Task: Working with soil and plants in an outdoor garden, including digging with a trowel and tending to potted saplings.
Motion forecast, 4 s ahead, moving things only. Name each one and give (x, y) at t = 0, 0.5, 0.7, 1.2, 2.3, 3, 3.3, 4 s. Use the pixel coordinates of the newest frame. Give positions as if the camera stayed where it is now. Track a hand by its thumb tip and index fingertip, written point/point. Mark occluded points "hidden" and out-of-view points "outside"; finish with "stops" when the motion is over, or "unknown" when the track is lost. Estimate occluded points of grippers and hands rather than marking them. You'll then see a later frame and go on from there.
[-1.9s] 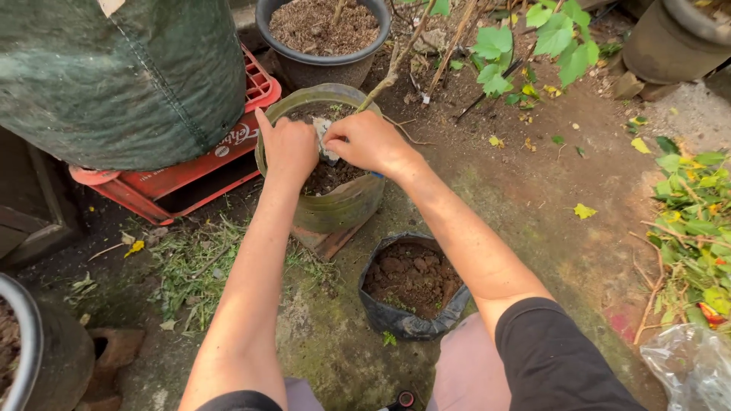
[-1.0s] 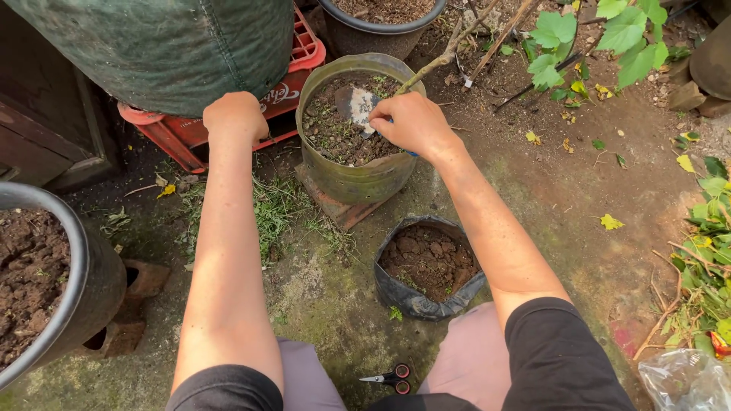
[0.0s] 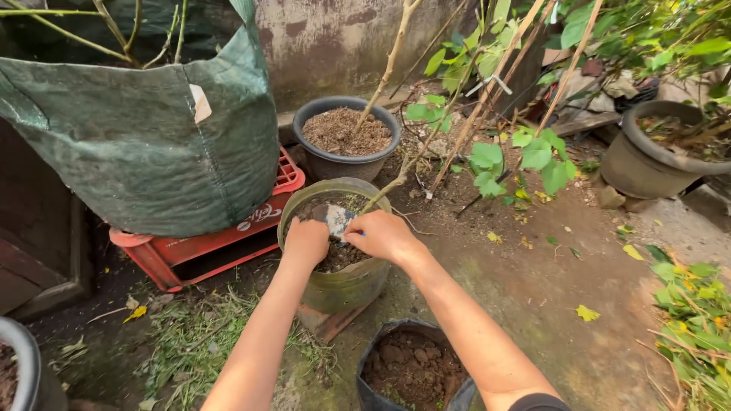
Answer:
left hand: (319, 241)/(315, 243) (324, 238)/(323, 238) (319, 239)/(318, 235) (239, 239)/(248, 229) (316, 219)/(319, 210) (306, 219)/(310, 208) (307, 219)/(311, 208) (300, 217)/(303, 205)
right hand: (350, 238)/(347, 237) (353, 238)/(350, 238) (356, 238)/(353, 237) (412, 223)/(410, 220) (382, 216)/(383, 216) (386, 221)/(387, 218) (390, 224)/(380, 219) (382, 223)/(382, 222)

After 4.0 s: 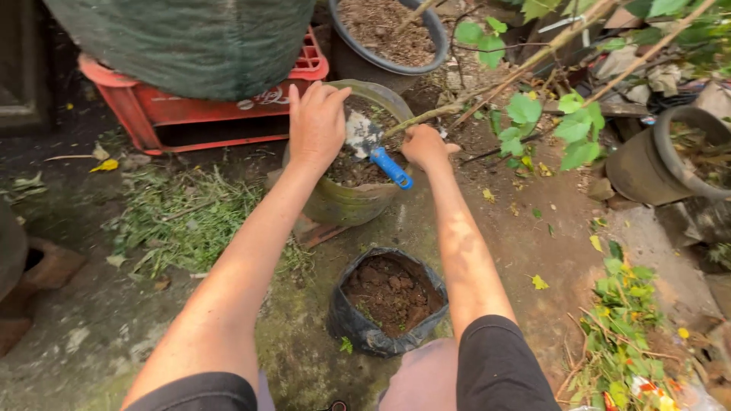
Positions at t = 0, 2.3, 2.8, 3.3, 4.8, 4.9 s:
right hand: (407, 146)/(406, 146) (406, 142)/(412, 143) (407, 140)/(410, 138) (413, 131)/(416, 134) (433, 135)/(433, 132) (432, 146)/(433, 143)

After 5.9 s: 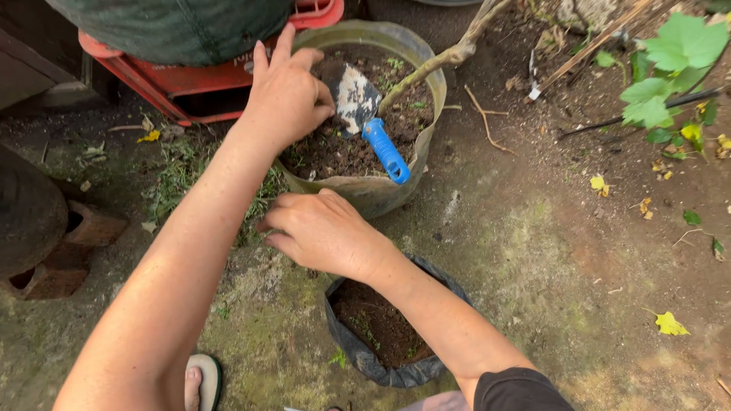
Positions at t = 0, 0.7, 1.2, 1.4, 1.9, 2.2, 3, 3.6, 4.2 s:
left hand: (325, 114)/(330, 105) (267, 108)/(261, 104) (266, 130)/(270, 127) (265, 132)/(272, 130) (266, 128)/(276, 133) (269, 127)/(278, 134) (283, 124)/(280, 112) (322, 111)/(301, 60) (322, 117)/(309, 65)
right hand: (272, 242)/(269, 234) (348, 149)/(343, 143) (287, 121)/(295, 119) (286, 125)/(300, 117) (303, 106)/(313, 104) (291, 122)/(297, 116) (237, 139)/(229, 107) (442, 77)/(442, 75) (419, 83)/(421, 90)

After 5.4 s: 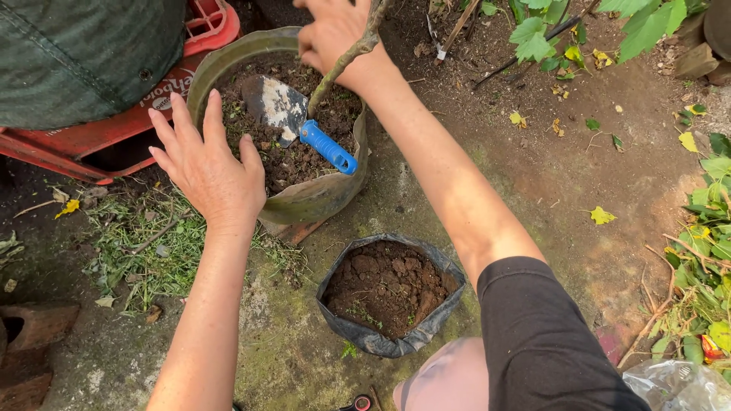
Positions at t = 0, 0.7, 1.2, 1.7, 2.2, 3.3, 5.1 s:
left hand: (243, 142)/(212, 95) (242, 141)/(212, 95) (244, 140)/(216, 96) (243, 139)/(218, 97) (245, 140)/(223, 102) (243, 140)/(221, 102) (248, 138)/(229, 100)
right hand: (303, 57)/(305, 51) (304, 54)/(308, 45) (330, 68)/(331, 58) (366, 83)/(360, 59) (354, 80)/(363, 69) (345, 105)/(355, 107) unknown

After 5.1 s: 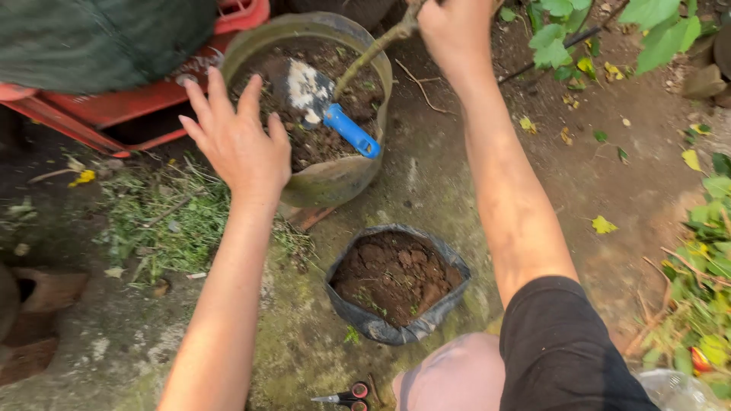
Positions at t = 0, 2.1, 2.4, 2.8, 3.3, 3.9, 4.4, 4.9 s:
garden trowel with blue handle: (327, 108) hidden (321, 124) (313, 119) (291, 113) (253, 163) (287, 156) (321, 118)

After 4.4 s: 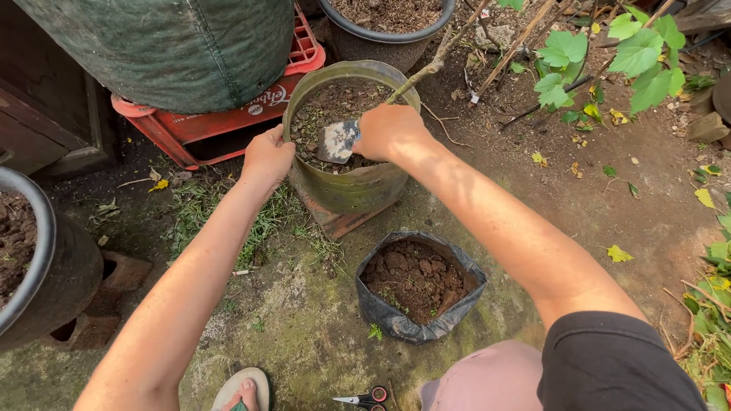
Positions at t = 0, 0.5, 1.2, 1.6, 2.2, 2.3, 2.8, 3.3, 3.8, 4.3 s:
garden trowel with blue handle: (349, 137) (385, 106) (379, 121) (345, 86) (386, 98) (389, 97) (351, 100) stops
right hand: (360, 146)/(377, 142) (390, 122)/(398, 122) (384, 144)/(395, 133) (366, 101)/(365, 97) (398, 117)/(406, 116) (393, 119)/(406, 121) (364, 114)/(372, 113) (313, 120)/(315, 115) (313, 112)/(312, 115) (320, 118)/(316, 110)

